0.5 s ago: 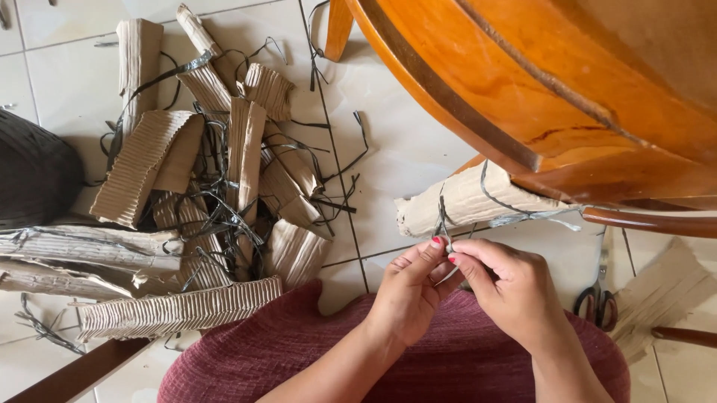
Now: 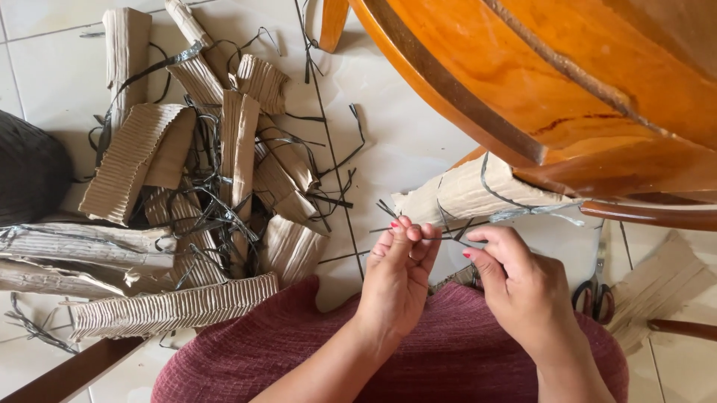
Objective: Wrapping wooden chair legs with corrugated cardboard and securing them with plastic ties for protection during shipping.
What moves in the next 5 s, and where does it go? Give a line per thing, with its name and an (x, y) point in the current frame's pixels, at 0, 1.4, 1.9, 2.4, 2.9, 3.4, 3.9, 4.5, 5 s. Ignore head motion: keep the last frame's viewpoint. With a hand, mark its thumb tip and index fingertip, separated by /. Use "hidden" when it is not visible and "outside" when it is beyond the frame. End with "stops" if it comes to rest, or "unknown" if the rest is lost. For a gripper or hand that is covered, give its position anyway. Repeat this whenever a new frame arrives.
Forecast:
black plastic tie: (445, 232) (465, 216) (469, 220) (467, 223) (462, 213) stops
left hand: (402, 225)/(411, 237) (466, 217)/(469, 218) (462, 229)/(469, 227) (470, 224)/(470, 223) (465, 221)/(464, 217) (469, 222)/(467, 218) (468, 221)/(470, 223) (459, 231)/(460, 221) (452, 222)/(454, 213)
right hand: (470, 255)/(474, 235) (502, 211)/(515, 239) (482, 255)/(487, 262) (475, 232)/(465, 239) (472, 223)/(477, 223) (473, 220)/(476, 221) (465, 223)/(485, 218) (451, 215)/(463, 227) (453, 220)/(464, 232)

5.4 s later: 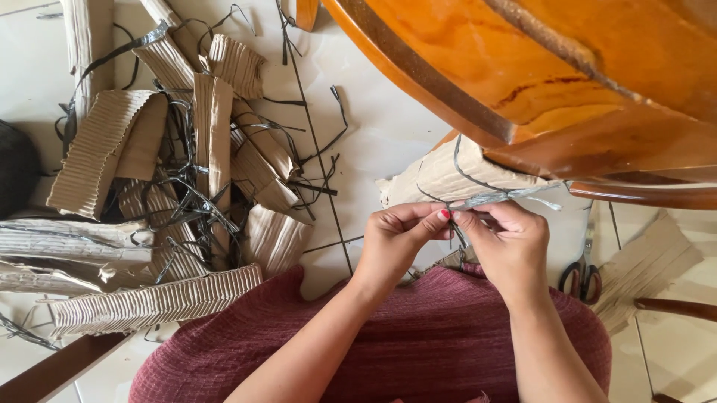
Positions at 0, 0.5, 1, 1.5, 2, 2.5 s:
left hand: (447, 212)/(448, 206) (442, 218)/(444, 213) (431, 209)/(437, 205) (420, 205)/(433, 212) (431, 226)/(426, 221) (437, 347)/(431, 332)
right hand: (447, 213)/(458, 216) (435, 238)/(450, 215) (456, 216)/(459, 218) (474, 198)/(488, 213) (466, 210)/(477, 195) (365, 254)/(369, 258)

